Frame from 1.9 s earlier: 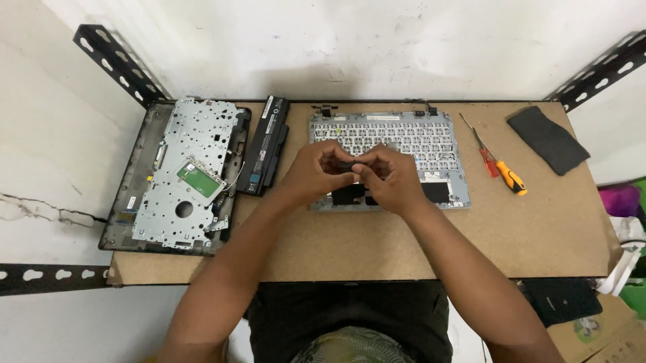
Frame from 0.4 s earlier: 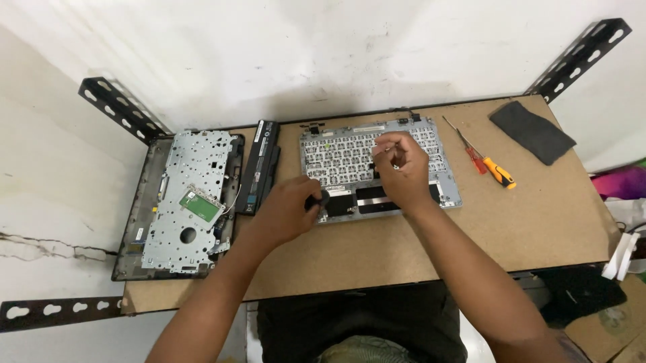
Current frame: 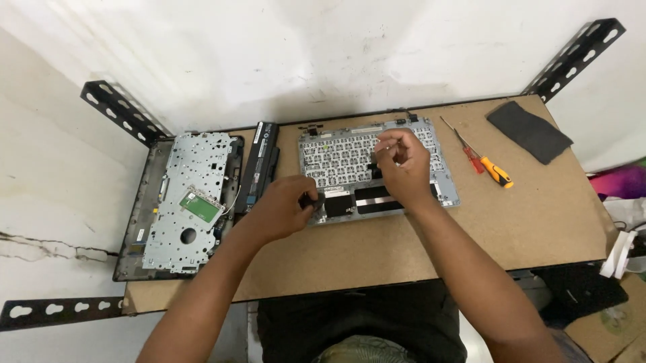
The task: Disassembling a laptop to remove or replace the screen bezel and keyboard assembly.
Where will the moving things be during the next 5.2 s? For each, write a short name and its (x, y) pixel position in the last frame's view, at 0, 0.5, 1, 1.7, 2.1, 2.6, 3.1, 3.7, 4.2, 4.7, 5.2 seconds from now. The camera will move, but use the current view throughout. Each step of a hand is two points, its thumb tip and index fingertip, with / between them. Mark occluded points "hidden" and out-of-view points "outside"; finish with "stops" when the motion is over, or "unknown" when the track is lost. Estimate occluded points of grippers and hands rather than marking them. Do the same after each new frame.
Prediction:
small dark folded cleaning pad: (311, 202) (312, 191) (304, 180) (290, 161) (297, 137) (308, 135) (304, 139) (317, 145) (357, 160) (362, 161) (363, 162)
left hand: (309, 208)/(316, 198) (309, 200)/(315, 191) (298, 182)/(300, 177) (290, 164)/(292, 161) (300, 143)/(303, 136) (307, 139)/(308, 132) (301, 144)/(304, 138) (316, 144)/(322, 146) (353, 161)/(355, 152) (355, 158)/(351, 153) (358, 171)/(359, 152)
right hand: (382, 149)/(378, 139) (431, 125)/(431, 110) (435, 124)/(437, 113) (430, 130)/(429, 119) (426, 126)/(426, 112) (425, 129)/(425, 115) (428, 126)/(425, 116) (415, 133)/(411, 124) (360, 165)/(355, 146) (362, 165)/(355, 142) (359, 163)/(360, 143)

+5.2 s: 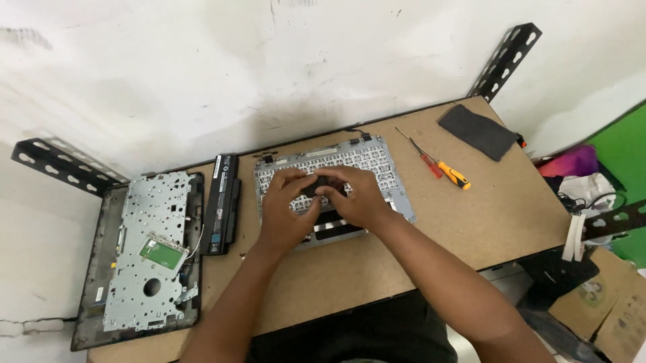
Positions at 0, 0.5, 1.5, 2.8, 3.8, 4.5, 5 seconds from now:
small dark folded cleaning pad: (319, 186) (320, 186) (381, 189) (373, 192) (382, 197) (406, 184) (414, 186)
left hand: (316, 195)/(314, 176) (318, 193)/(314, 179) (347, 230)/(341, 200) (338, 215)/(333, 199) (339, 215)/(335, 202) (339, 212)/(334, 193) (338, 214)/(333, 193)
right hand: (315, 187)/(312, 168) (320, 187)/(320, 171) (376, 197)/(380, 186) (364, 194)/(364, 189) (376, 203)/(370, 199) (404, 192)/(399, 181) (414, 195)/(411, 185)

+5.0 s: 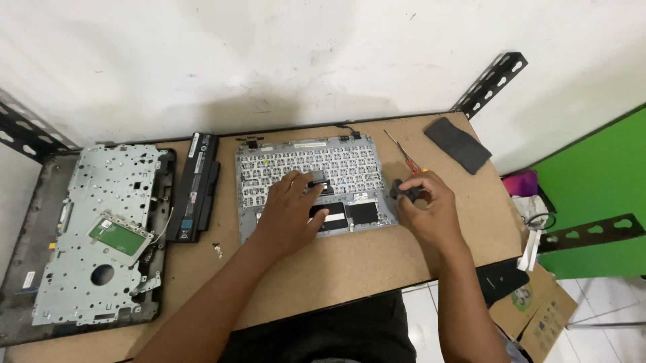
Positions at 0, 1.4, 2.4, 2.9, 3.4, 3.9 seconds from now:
small dark folded cleaning pad: (404, 191) (379, 183) (390, 175) (388, 178) (386, 177) (375, 179)
left hand: (325, 211)/(321, 189) (324, 212)/(320, 190) (362, 217)/(350, 192) (372, 220)/(357, 196) (356, 200)/(356, 204) (359, 201)/(357, 205)
right hand: (402, 199)/(401, 190) (376, 191)/(376, 179) (389, 177)/(391, 171) (386, 180)/(387, 172) (383, 181)/(382, 173) (375, 178)/(378, 168)

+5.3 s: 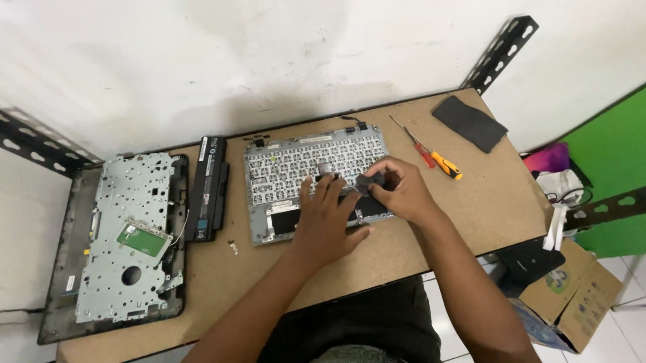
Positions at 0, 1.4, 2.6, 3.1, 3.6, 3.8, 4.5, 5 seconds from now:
small dark folded cleaning pad: (368, 183) (379, 166) (370, 181) (374, 177) (373, 181) (377, 178) (391, 171) (379, 174)
left hand: (367, 228)/(356, 197) (365, 223)/(355, 201) (365, 224)/(355, 207) (363, 223)/(353, 202) (361, 223)/(352, 203) (362, 223)/(351, 204) (361, 223)/(352, 205) (359, 217)/(358, 214)
right hand: (370, 190)/(365, 176) (375, 171)/(384, 158) (359, 188)/(361, 175) (367, 182)/(367, 173) (373, 186)/(367, 175) (374, 184)/(372, 174) (387, 171)/(383, 167) (376, 176)/(377, 170)

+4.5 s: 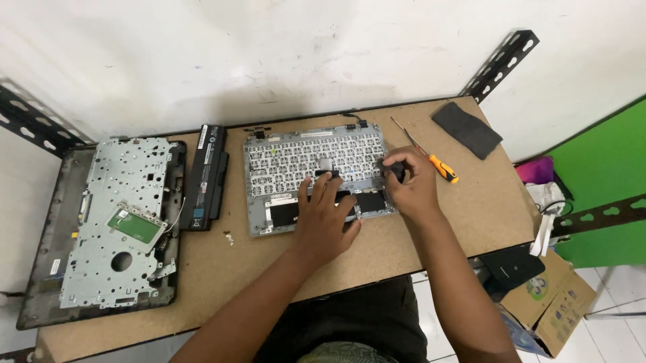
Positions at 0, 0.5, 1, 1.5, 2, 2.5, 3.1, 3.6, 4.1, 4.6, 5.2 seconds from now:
small dark folded cleaning pad: (392, 170) (379, 173) (373, 176) (372, 176) (374, 178) (370, 180) (372, 179) (393, 162) (395, 161) (393, 174) (389, 183)
left hand: (359, 220)/(351, 202) (358, 214)/(357, 211) (353, 215)/(357, 215) (348, 212)/(353, 214) (348, 213)/(348, 215) (348, 216)/(350, 216) (345, 211)/(348, 213) (343, 211)/(346, 212) (332, 200)/(336, 198) (279, 237)/(269, 208) (287, 225)/(277, 207)
right hand: (388, 170)/(384, 165) (376, 174)/(378, 168) (372, 178)/(374, 166) (371, 178)/(372, 167) (370, 178)/(371, 170) (370, 179)/(369, 172) (370, 179)/(370, 172) (391, 162)/(399, 151) (391, 165)/(400, 153) (396, 185)/(401, 169) (392, 193)/(392, 177)

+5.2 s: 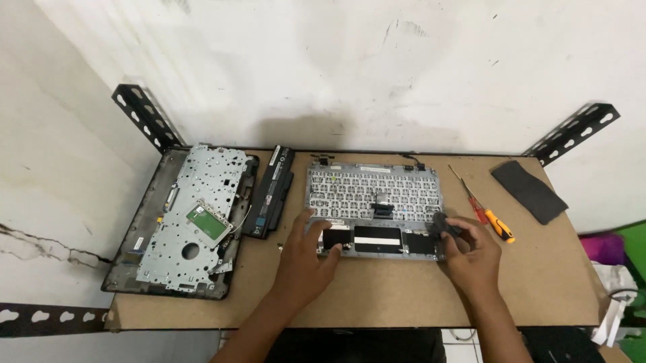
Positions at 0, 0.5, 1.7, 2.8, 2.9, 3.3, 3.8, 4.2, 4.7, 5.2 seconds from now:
small dark folded cleaning pad: (442, 226) (450, 232) (445, 241) (452, 227) (446, 205) (373, 178) (373, 175) (381, 172) (343, 177) (349, 158)
silver laptop keyboard assembly: (374, 210) (378, 217) (375, 228) stops
left hand: (339, 246)/(331, 227) (340, 256)/(334, 237) (335, 283)/(326, 246) (339, 282)/(329, 255) (351, 283)/(341, 261) (365, 281)/(359, 264) (353, 276)/(348, 258) stops
right hand: (444, 236)/(446, 220) (447, 242)/(450, 228) (442, 249)/(448, 236) (452, 236)/(457, 222) (445, 211)/(451, 199) (372, 185)/(369, 176) (375, 183)/(372, 176) (381, 179)/(378, 174) (347, 183)/(342, 177) (350, 164)/(350, 156)

